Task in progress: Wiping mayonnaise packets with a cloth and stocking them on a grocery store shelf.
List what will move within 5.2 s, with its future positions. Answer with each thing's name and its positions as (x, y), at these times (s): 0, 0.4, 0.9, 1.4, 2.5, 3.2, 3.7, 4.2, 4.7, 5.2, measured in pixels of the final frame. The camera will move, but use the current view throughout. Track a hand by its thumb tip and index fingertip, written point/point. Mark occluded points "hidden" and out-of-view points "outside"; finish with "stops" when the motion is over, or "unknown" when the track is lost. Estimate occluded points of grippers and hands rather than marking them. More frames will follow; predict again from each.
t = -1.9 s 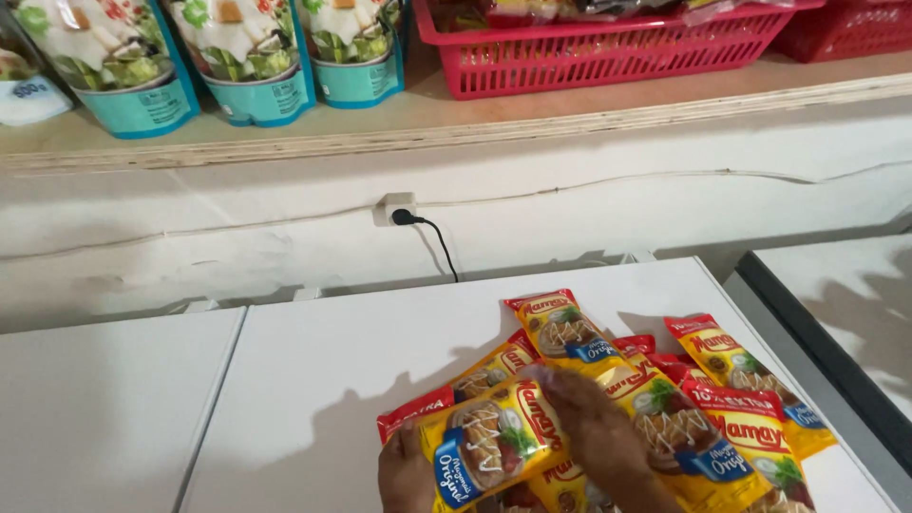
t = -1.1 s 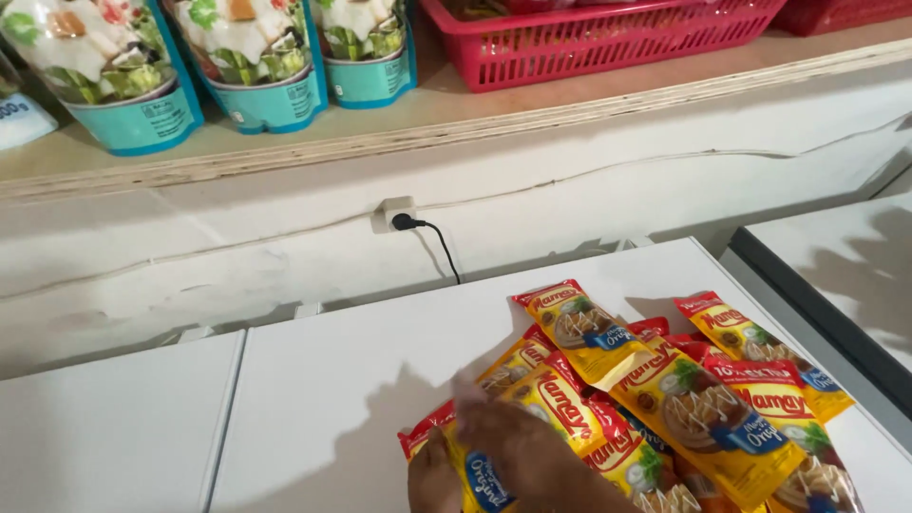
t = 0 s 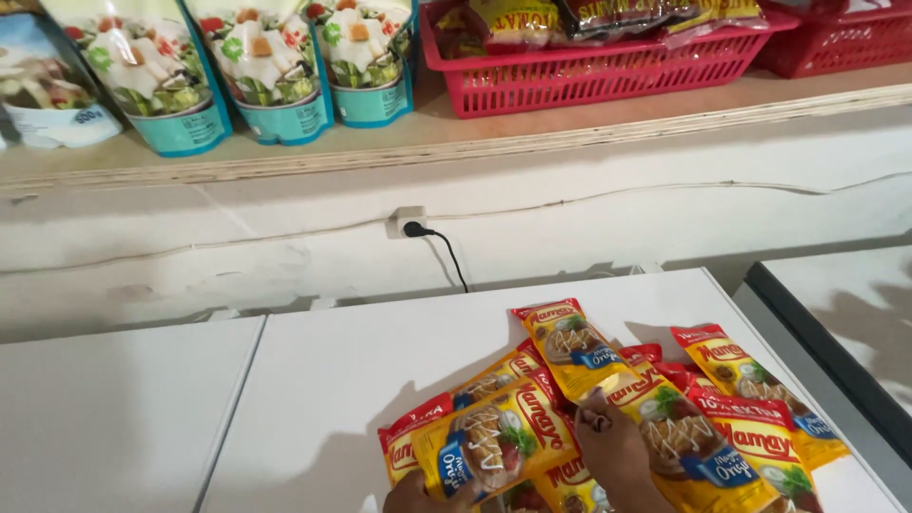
yellow Mamayo mayonnaise pouch: (493, 440) (508, 424) (534, 445) (522, 444) (502, 420) (702, 380) (701, 334) outside outside outside
small pink cloth: (594, 410) (599, 366) (479, 441) (433, 462) hidden hidden hidden hidden hidden hidden
left hand: (468, 475)/(449, 462) (463, 460)/(449, 453) (428, 455)/(432, 475) (425, 451)/(439, 454) (489, 440)/(492, 422) unknown
right hand: (581, 420)/(586, 415) (609, 404)/(595, 384) (550, 434)/(541, 400) (552, 489)/(539, 455) (598, 437)/(593, 413) (712, 289)/(685, 319) (725, 324)/(683, 336) outside unknown

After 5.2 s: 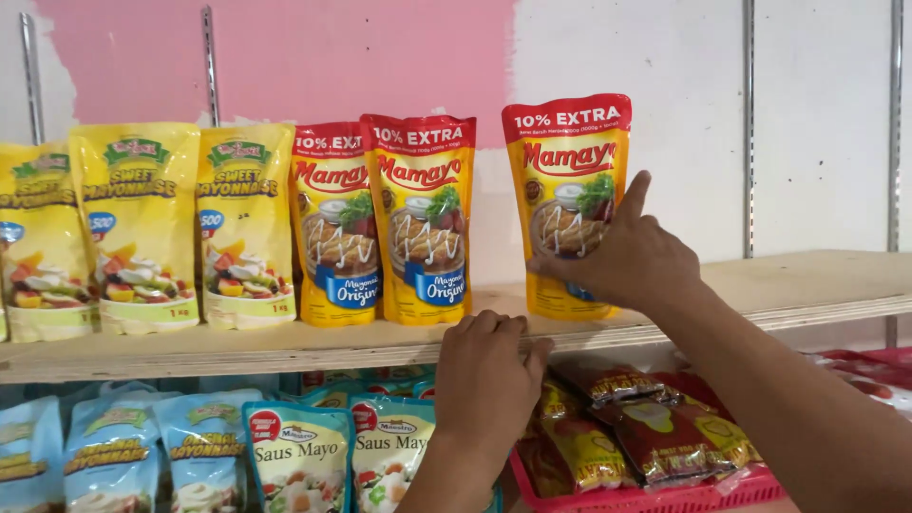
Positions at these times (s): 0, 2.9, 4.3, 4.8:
yellow Mamayo mayonnaise pouch: (570, 209) (503, 216) (519, 228) hidden
right hand: (540, 251)/(649, 192) (496, 276)/(524, 271) unknown

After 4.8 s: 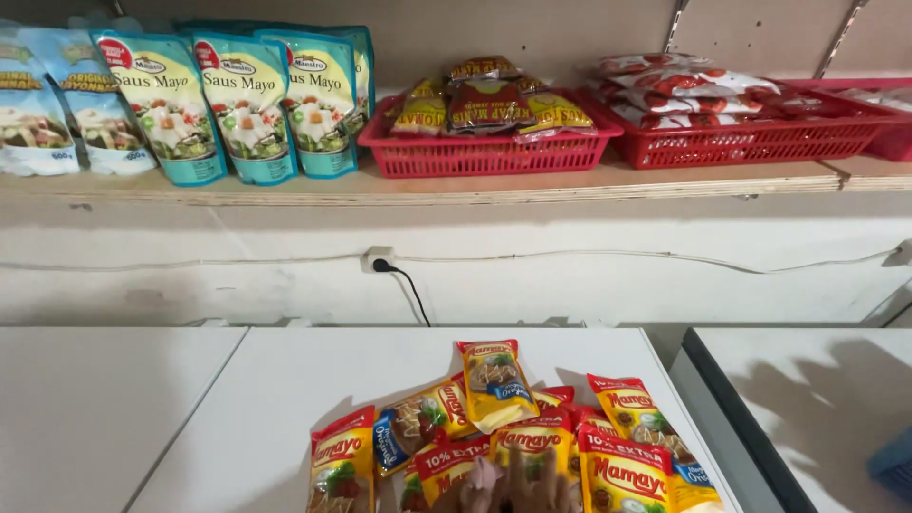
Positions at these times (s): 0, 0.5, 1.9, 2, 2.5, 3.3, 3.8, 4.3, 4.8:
yellow Mamayo mayonnaise pouch: (532, 459) (533, 492) outside outside (474, 506) (477, 509) (467, 511) (473, 490) outside
small pink cloth: hidden (544, 488) (484, 461) (517, 428) (533, 443) outside (561, 451) (573, 385) (477, 462)

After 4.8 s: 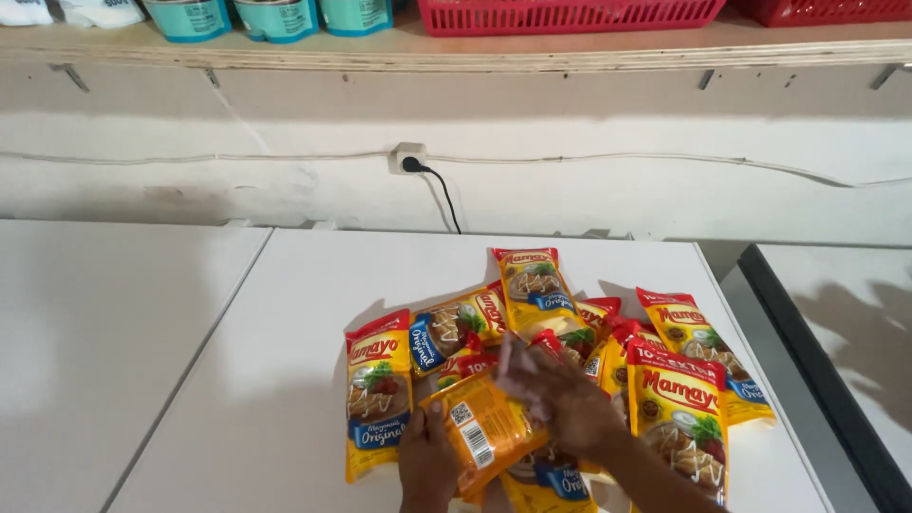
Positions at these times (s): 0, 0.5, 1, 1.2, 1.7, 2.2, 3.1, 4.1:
yellow Mamayo mayonnaise pouch: (499, 416) (510, 418) (508, 409) (510, 402) (523, 397) (570, 408) (613, 370) outside
small pink cloth: (516, 368) (479, 374) (501, 400) (592, 349) (607, 413) hidden hidden hidden
left hand: (434, 408)/(441, 418) (429, 410)/(447, 407) (430, 415)/(432, 410) (429, 409)/(433, 414) (526, 424)/(521, 362) (526, 386)/(547, 392) (633, 402)/(614, 355) unknown
right hand: (533, 407)/(504, 378) (490, 406)/(469, 388) (537, 439)/(504, 418) (605, 395)/(588, 351) (578, 474)/(573, 421) (626, 335)/(581, 355) (656, 271)/(606, 298) outside

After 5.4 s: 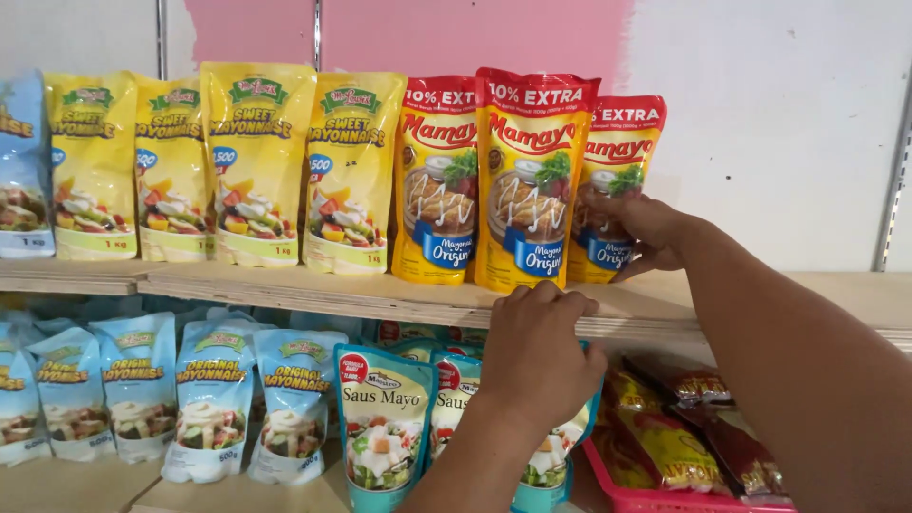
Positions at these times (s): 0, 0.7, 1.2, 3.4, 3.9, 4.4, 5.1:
left hand: (600, 351)/(590, 314) (596, 349)/(591, 313) (601, 341)/(590, 314) outside unknown
right hand: (581, 197)/(583, 210) (589, 244)/(611, 220) (599, 286)/(637, 295) outside outside outside outside

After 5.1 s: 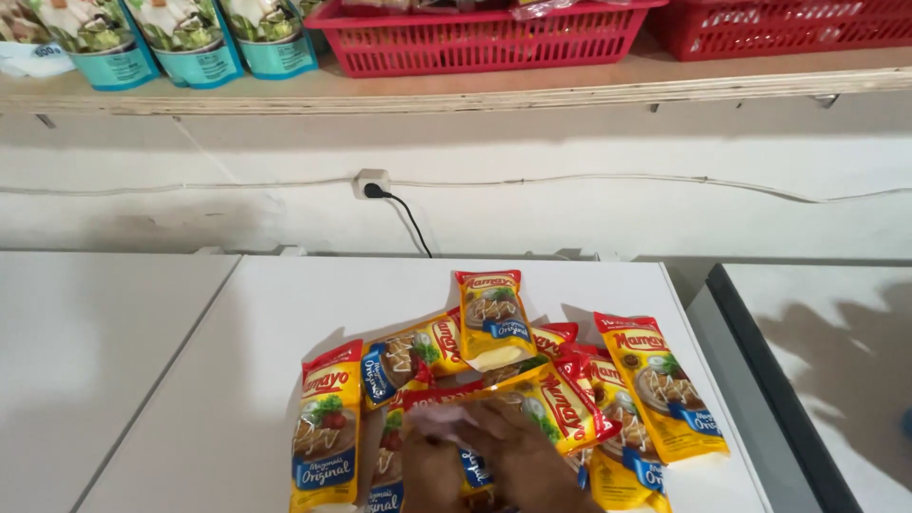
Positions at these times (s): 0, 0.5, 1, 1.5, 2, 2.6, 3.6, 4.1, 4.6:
yellow Mamayo mayonnaise pouch: (524, 425) (504, 427) (525, 399) (492, 428) (484, 433) (474, 428) (481, 435) (483, 430) (483, 401)
small pink cloth: (439, 419) (570, 397) (619, 435) (591, 370) (580, 391) (522, 393) (512, 410) (584, 419) (566, 318)
left hand: (445, 422)/(449, 411) (430, 414)/(426, 428) (476, 335)/(480, 362) (411, 411)/(410, 408) (412, 423)/(410, 427) (413, 428)/(410, 427) (411, 412)/(413, 426) (439, 503)/(425, 462) (388, 392)/(400, 414)
right hand: (488, 446)/(460, 421) (572, 385)/(602, 395) (605, 397)/(582, 396) (584, 360)/(580, 363) (566, 404)/(568, 393) (539, 425)/(521, 388) (517, 466)/(500, 417) (577, 424)/(592, 436) (565, 310)/(564, 328)

